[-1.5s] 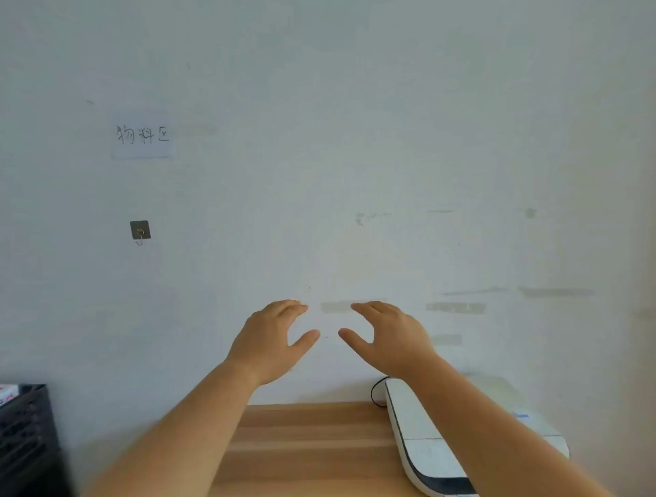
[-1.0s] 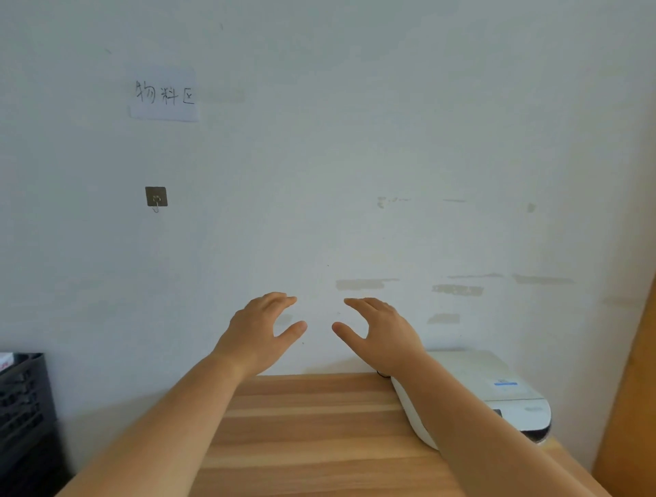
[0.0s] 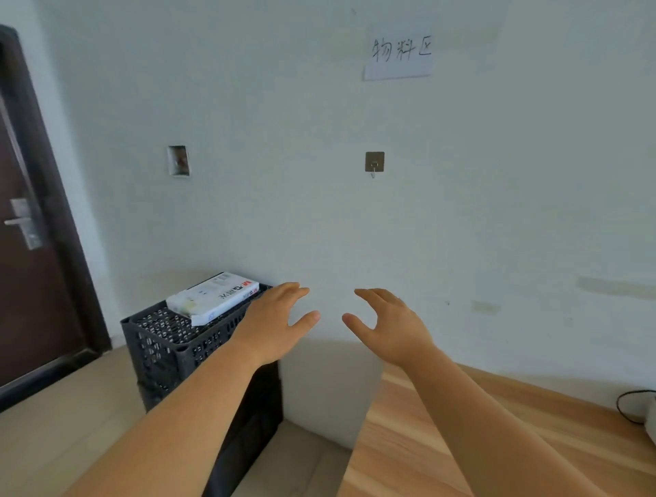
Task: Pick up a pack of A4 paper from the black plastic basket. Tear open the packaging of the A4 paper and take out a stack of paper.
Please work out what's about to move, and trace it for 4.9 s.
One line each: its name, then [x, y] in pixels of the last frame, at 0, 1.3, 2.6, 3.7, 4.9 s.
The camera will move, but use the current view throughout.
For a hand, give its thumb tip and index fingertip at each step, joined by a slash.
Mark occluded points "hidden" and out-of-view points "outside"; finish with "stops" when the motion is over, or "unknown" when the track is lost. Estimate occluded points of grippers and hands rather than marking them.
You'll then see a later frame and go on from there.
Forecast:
left hand: [315, 310]/[308, 285] [125, 257]/[129, 249] [180, 286]/[191, 282] [180, 285]/[190, 282] [176, 306]/[191, 294]
right hand: [347, 311]/[356, 286] [137, 259]/[152, 249] [183, 296]/[199, 294] [196, 306]/[192, 305] [186, 316]/[201, 307]

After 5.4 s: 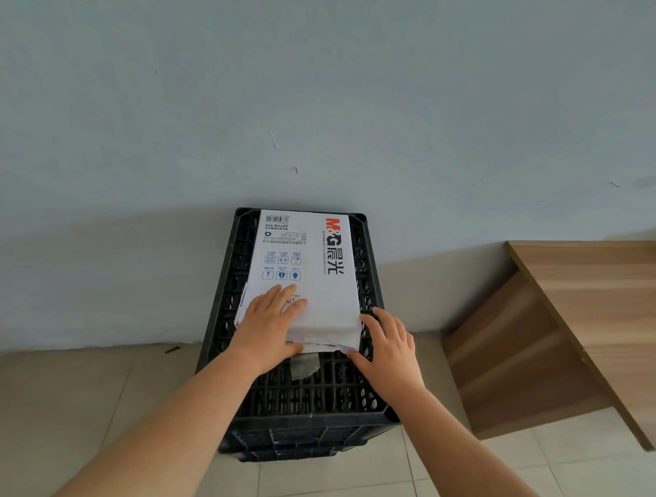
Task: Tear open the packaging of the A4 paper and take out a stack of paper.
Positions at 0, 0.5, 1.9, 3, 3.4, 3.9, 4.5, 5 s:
stack of white A4 sheets: hidden hidden [306, 330] [305, 354] [305, 359] [297, 378] [291, 428] outside
left hand: [305, 341]/[305, 294] [298, 349]/[302, 315] [288, 318]/[290, 309] [266, 402]/[282, 373] [283, 386]/[283, 386] [245, 367]/[249, 349] [222, 435]/[232, 409] outside
right hand: [348, 347]/[362, 314] [362, 349]/[371, 316] [319, 308]/[322, 303] [335, 327]/[339, 318] [352, 359]/[356, 340] [357, 394]/[347, 377] [354, 434]/[353, 420] outside/[411, 492]

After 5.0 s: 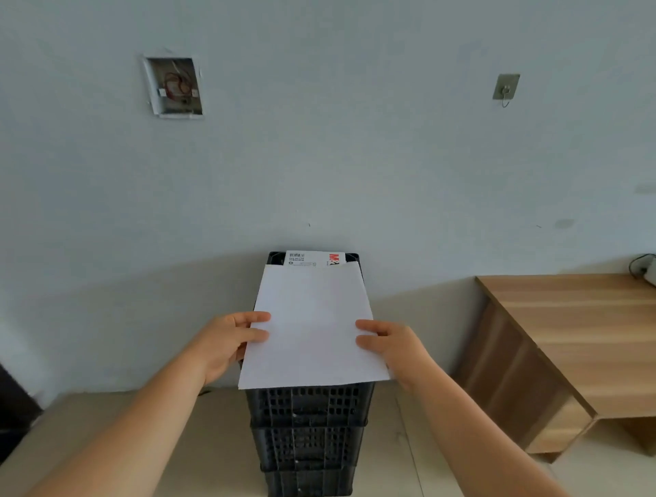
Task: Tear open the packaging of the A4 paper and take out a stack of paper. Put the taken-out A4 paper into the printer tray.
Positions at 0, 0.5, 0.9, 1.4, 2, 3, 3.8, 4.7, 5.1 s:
stack of white A4 sheets: [313, 324] [417, 299] [526, 281] outside outside outside outside outside outside
left hand: [265, 336]/[270, 319] [373, 327]/[378, 303] [478, 289]/[483, 272] [652, 306]/outside outside outside outside outside outside
right hand: [357, 340]/[355, 323] [465, 340]/[467, 319] [579, 319]/[584, 301] outside outside outside outside outside outside

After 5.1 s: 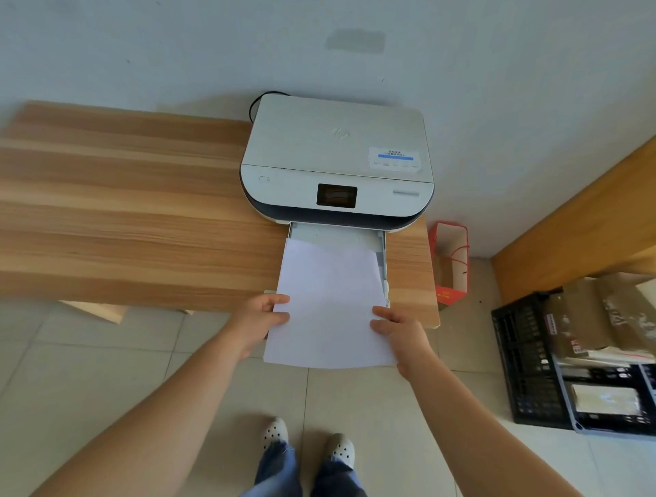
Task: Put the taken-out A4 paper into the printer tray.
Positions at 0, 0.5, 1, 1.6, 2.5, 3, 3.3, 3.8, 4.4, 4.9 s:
stack of white A4 sheets: [330, 303] [337, 303] [334, 291] [335, 266] stops
left hand: [286, 318]/[289, 301] [295, 323]/[296, 305] [296, 312]/[294, 296] [293, 279]/[294, 266] [295, 263]/[296, 250] [289, 267]/[290, 254] [310, 291]/[322, 262] [308, 293]/[321, 262] [309, 294]/[323, 263] [299, 252]/[295, 235]
right hand: [371, 325]/[371, 310] [376, 331]/[375, 317] [374, 319]/[372, 305] [374, 280]/[372, 271] [370, 262]/[372, 250] [388, 269]/[383, 266] [348, 295]/[344, 257] [353, 299]/[349, 264] [353, 302]/[349, 264] [394, 253]/[394, 252]

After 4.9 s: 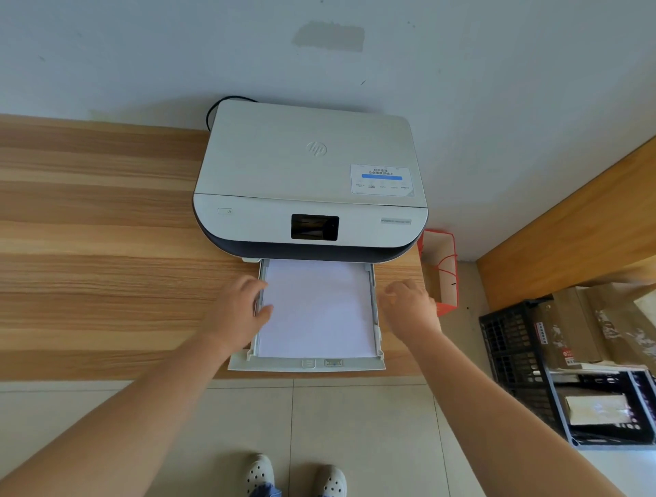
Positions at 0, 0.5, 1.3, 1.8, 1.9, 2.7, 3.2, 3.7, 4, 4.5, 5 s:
gray printer paper tray: [316, 317] [316, 317] [316, 317] [316, 317] [316, 317] [316, 317] [316, 317] [316, 317] [316, 317] [316, 309] [314, 290]
left hand: [271, 303]/[266, 279] [266, 291]/[256, 301] [264, 287]/[261, 296] [264, 288]/[262, 297] [263, 288]/[261, 299] [263, 288]/[261, 297] [263, 287]/[263, 292] [277, 296]/[266, 298] [298, 377]/[297, 334] [288, 362]/[287, 321] [290, 324]/[282, 269]
right hand: [386, 294]/[385, 290] [378, 287]/[377, 295] [375, 292]/[370, 296] [376, 293]/[372, 296] [376, 293]/[372, 297] [373, 292]/[372, 295] [374, 292]/[372, 295] [366, 290]/[375, 296] [332, 366]/[337, 323] [339, 353]/[340, 304] [340, 318]/[338, 266]

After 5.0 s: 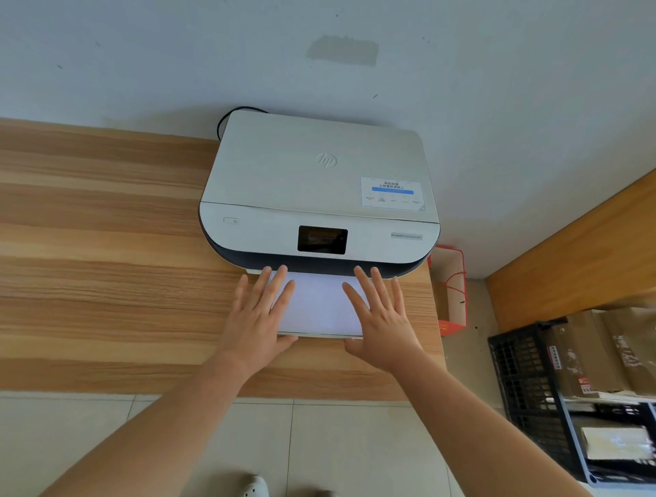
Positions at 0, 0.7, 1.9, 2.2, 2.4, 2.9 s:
gray printer paper tray: [319, 305] [322, 288] [322, 276] stops
left hand: [293, 340]/[287, 283] [286, 300]/[289, 252] [288, 272]/[292, 241] [287, 276]/[292, 242] [282, 276]/[292, 241] [305, 282]/[294, 242]
right hand: [346, 336]/[346, 281] [349, 302]/[358, 252] [356, 280]/[356, 248] [361, 280]/[356, 246] [363, 283]/[357, 246] [340, 292]/[357, 248]

